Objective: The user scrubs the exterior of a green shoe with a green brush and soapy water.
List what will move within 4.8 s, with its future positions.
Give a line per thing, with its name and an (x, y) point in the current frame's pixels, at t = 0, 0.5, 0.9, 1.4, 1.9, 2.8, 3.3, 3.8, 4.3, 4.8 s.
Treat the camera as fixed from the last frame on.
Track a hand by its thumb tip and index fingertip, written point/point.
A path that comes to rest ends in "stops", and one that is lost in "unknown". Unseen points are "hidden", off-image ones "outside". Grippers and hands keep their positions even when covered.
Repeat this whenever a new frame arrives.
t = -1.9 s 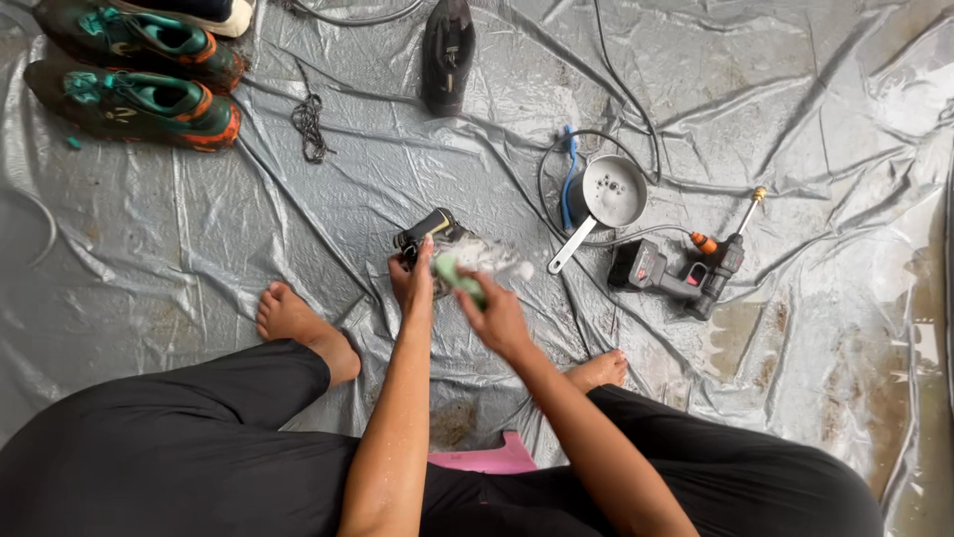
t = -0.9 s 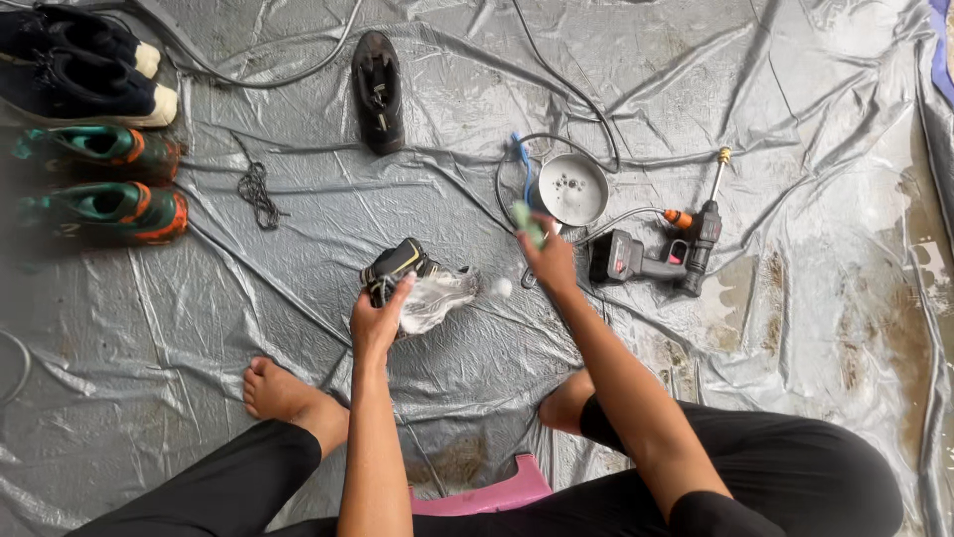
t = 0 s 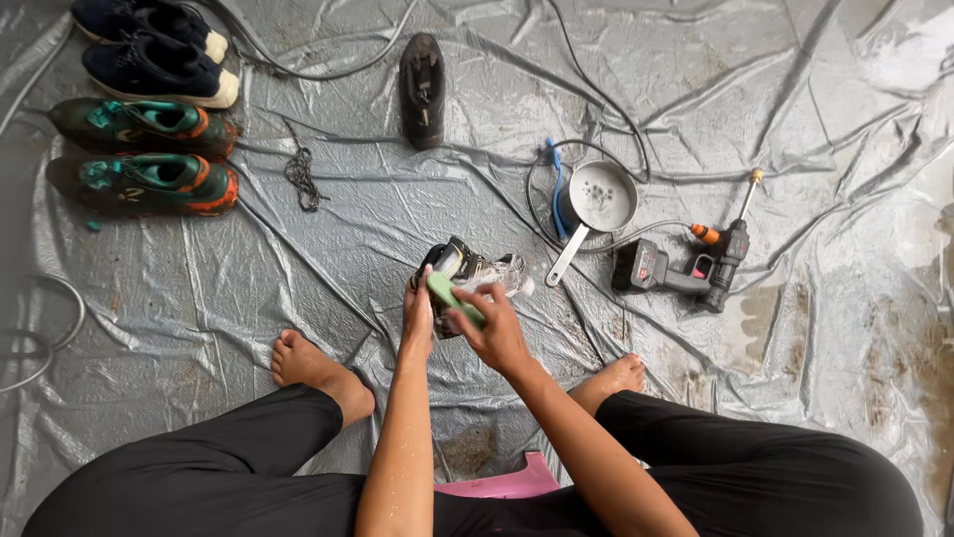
soapy dark shoe: (470, 279) (447, 300) (451, 304) (459, 303) (458, 302) (462, 302) (466, 289) (463, 307) (464, 307) (466, 299)
green scrub brush: (453, 297) (469, 290) (474, 297) (482, 294) (493, 288) (487, 286) (456, 289) (477, 283) (476, 280) (454, 295)
left hand: (428, 265)/(433, 277) (424, 271)/(430, 275) (435, 275)/(433, 282) (437, 271)/(434, 284) (433, 276)/(422, 288) (424, 281)/(435, 285) (427, 281)/(439, 284) (440, 283)/(442, 295) (435, 288)/(441, 299) (426, 290)/(434, 300)
right hand: (451, 313)/(451, 294) (468, 306)/(470, 293) (469, 311)/(473, 299) (477, 306)/(482, 297) (490, 298)/(496, 291) (485, 295)/(493, 291) (452, 299)/(461, 290) (473, 292)/(480, 289) (470, 292)/(476, 287) (447, 306)/(454, 296)

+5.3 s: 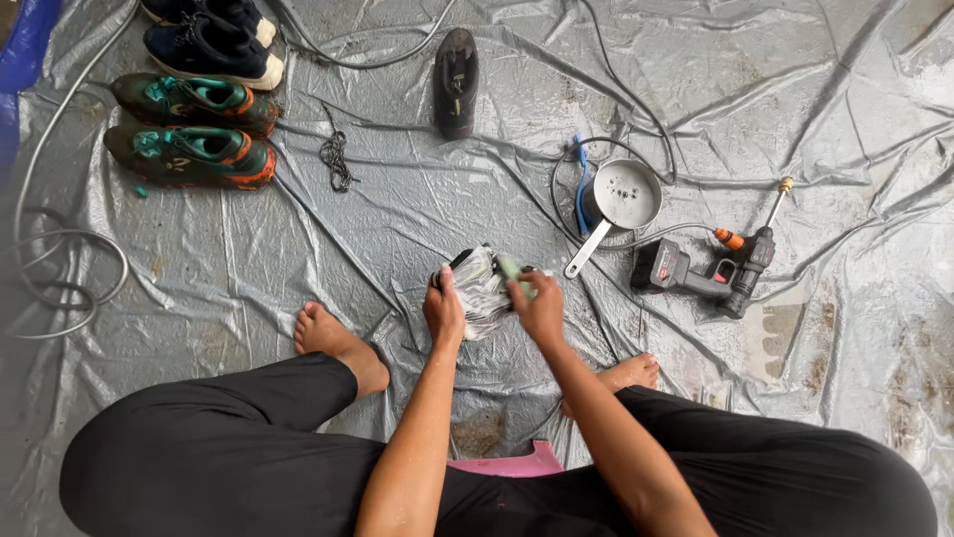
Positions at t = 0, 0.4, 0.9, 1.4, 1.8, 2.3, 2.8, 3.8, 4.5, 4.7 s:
soapy dark shoe: (480, 291) (481, 288) (481, 288) (493, 275) (492, 276) (492, 296) (488, 287) (472, 289) (481, 275) (477, 284)
green scrub brush: (516, 276) (510, 277) (506, 267) (487, 275) (486, 273) (511, 269) (492, 275) (520, 276) (470, 296) (503, 280)
left hand: (443, 268)/(453, 280) (447, 263)/(458, 272) (452, 263)/(468, 258) (455, 258)/(472, 249) (449, 261)/(462, 261) (463, 268)/(469, 278) (453, 263)/(462, 276) (448, 248)/(441, 255) (443, 261)/(447, 272) (457, 261)/(455, 267)
right hand: (507, 286)/(514, 281) (503, 287)/(510, 281) (500, 277)/(509, 272) (482, 286)/(490, 279) (479, 284)/(487, 273) (509, 276)/(517, 268) (483, 286)/(491, 276) (517, 290)/(521, 274) (463, 307)/(467, 294) (498, 288)/(503, 282)

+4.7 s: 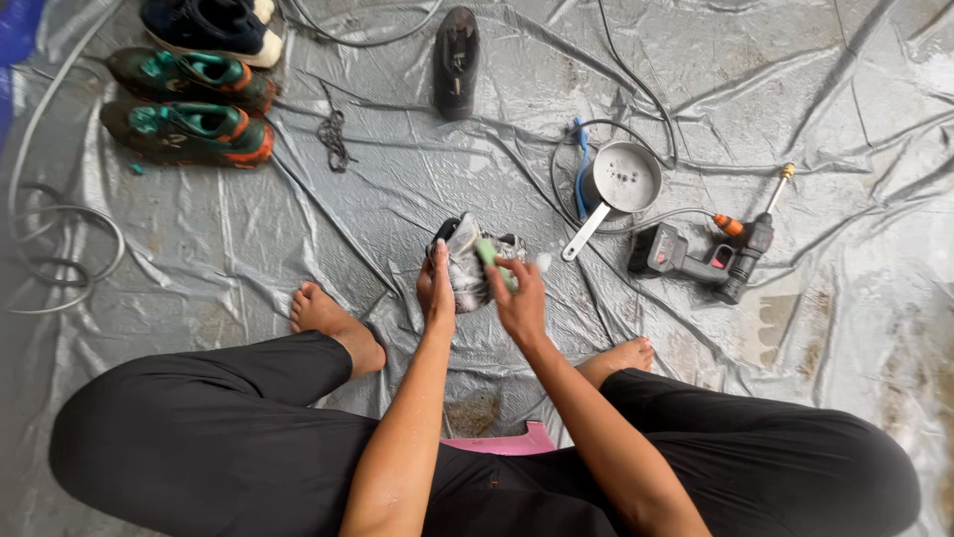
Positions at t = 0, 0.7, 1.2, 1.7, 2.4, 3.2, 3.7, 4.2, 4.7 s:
soapy dark shoe: (468, 264) (477, 259) (471, 243) (469, 245) (471, 242) (474, 249) (457, 263) (466, 261) (458, 256)
green scrub brush: (495, 261) (510, 259) (476, 267) (479, 264) (454, 274) (481, 267) (484, 269) (527, 252) (486, 263)
left hand: (448, 240)/(447, 247) (443, 239)/(448, 239) (446, 230)/(430, 249) (447, 237)/(437, 249) (433, 224)/(438, 236) (432, 232)/(438, 248) (414, 246)/(428, 270) (418, 245)/(431, 272) (414, 230)/(430, 264)
right hand: (489, 268)/(495, 263) (505, 268)/(510, 262) (462, 275)/(468, 263) (471, 274)/(475, 264) (450, 286)/(453, 269) (473, 280)/(481, 264) (471, 282)/(478, 271) (519, 265)/(525, 258) (479, 278)/(482, 266)

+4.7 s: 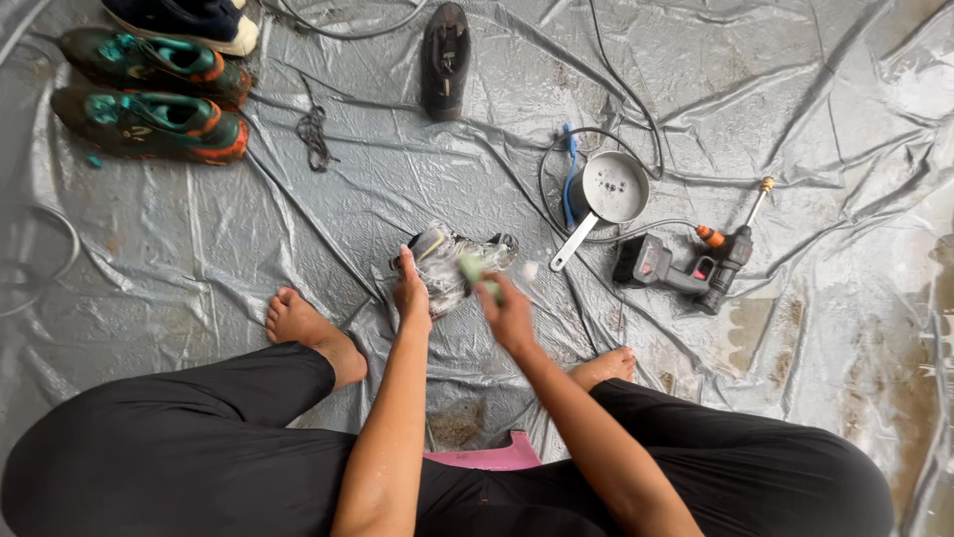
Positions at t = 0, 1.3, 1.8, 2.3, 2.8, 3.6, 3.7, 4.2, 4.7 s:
soapy dark shoe: (450, 267) (465, 266) (459, 273) (466, 271) (459, 262) (475, 263) (477, 260) (474, 270) (488, 265)
green scrub brush: (480, 276) (442, 294) (498, 273) (547, 241) (611, 202) (460, 269) (457, 274) (477, 258) (466, 295)
left hand: (407, 242)/(421, 275) (420, 248)/(428, 267) (423, 251)/(425, 264) (417, 256)/(421, 261) (408, 260)/(395, 249) (441, 262)/(446, 257) (434, 265)/(444, 260) (444, 275)/(454, 270) (449, 275)/(460, 266)
right hand: (473, 292)/(476, 279) (439, 310)/(441, 295) (491, 287)/(496, 275) (535, 246)/(544, 238) (607, 215)/(612, 208) (456, 279)/(459, 272) (451, 285)/(457, 277) (472, 265)/(477, 260) (461, 305)/(467, 296)

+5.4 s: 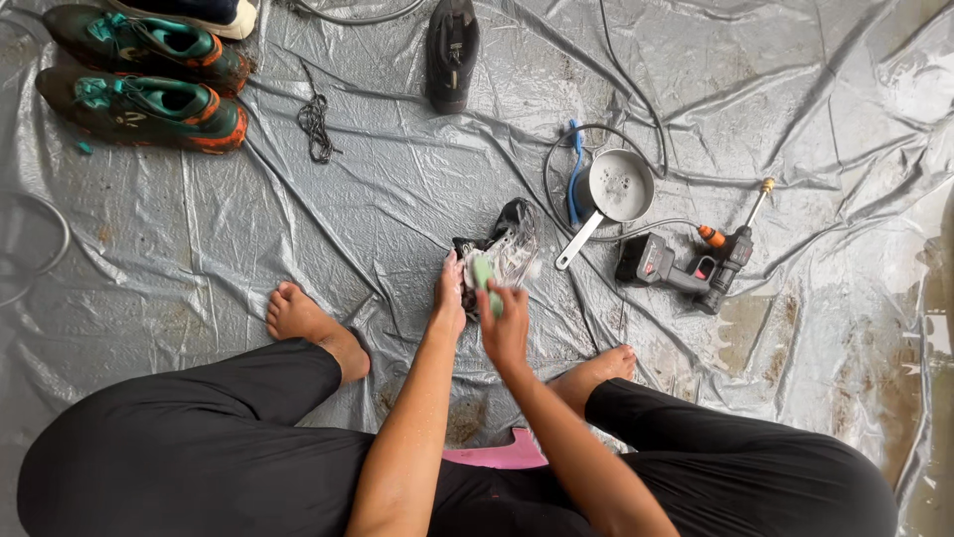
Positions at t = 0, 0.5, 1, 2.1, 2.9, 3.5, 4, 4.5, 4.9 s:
soapy dark shoe: (498, 258) (498, 255) (495, 248) (479, 253) (489, 249) (490, 265) (493, 262) (491, 273) (485, 264)
green scrub brush: (487, 283) (480, 297) (487, 255) (492, 262) (488, 269) (509, 252) (488, 284) (491, 258) (494, 289)
left hand: (452, 252)/(466, 257) (438, 244)/(456, 252) (470, 254)/(471, 248) (451, 261)/(451, 263) (459, 271)/(467, 273) (464, 263)/(469, 263) (465, 268)/(472, 280) (462, 268)/(470, 279) (448, 273)/(455, 274)
right hand: (480, 293)/(487, 289) (474, 308)/(481, 304) (480, 263)/(489, 256) (496, 275)/(496, 255) (490, 271)/(500, 262) (517, 250)/(521, 227) (494, 277)/(493, 278) (494, 256)/(497, 248) (499, 280)/(497, 275)

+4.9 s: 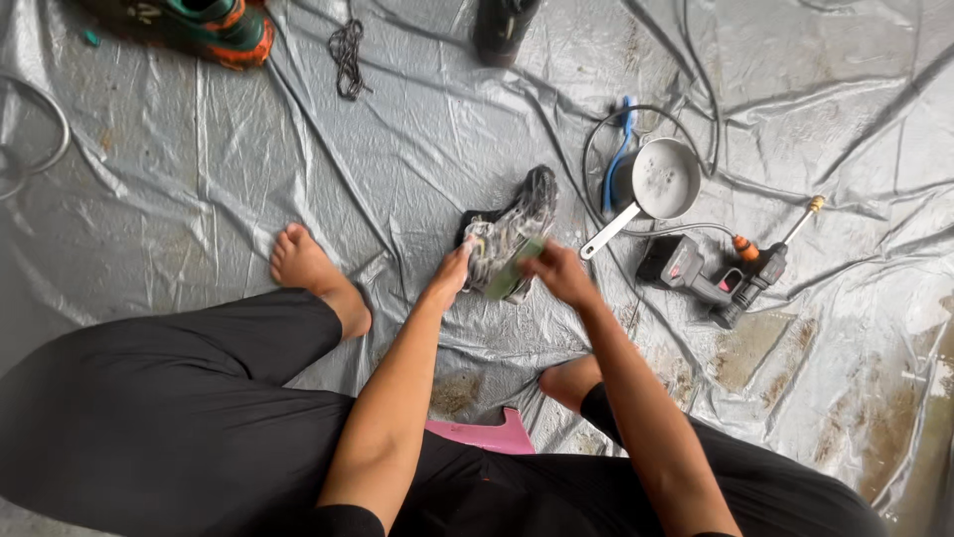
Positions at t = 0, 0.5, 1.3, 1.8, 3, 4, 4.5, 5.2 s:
green scrub brush: (514, 268) (549, 228) (519, 272) (523, 219) (516, 243) (529, 250) (554, 233) (529, 260)
left hand: (467, 242)/(474, 243) (463, 244)/(472, 241) (501, 264)/(477, 255) (472, 239)/(482, 237) (478, 218)/(483, 208) (501, 233)/(494, 229) (503, 238)/(495, 232) (490, 232)/(488, 229)
right hand: (522, 260)/(520, 255) (570, 223)/(572, 217) (532, 282)/(526, 268) (525, 251)/(519, 217) (517, 271)/(512, 241) (516, 278)/(524, 252) (544, 257)/(552, 229) (524, 292)/(527, 257)

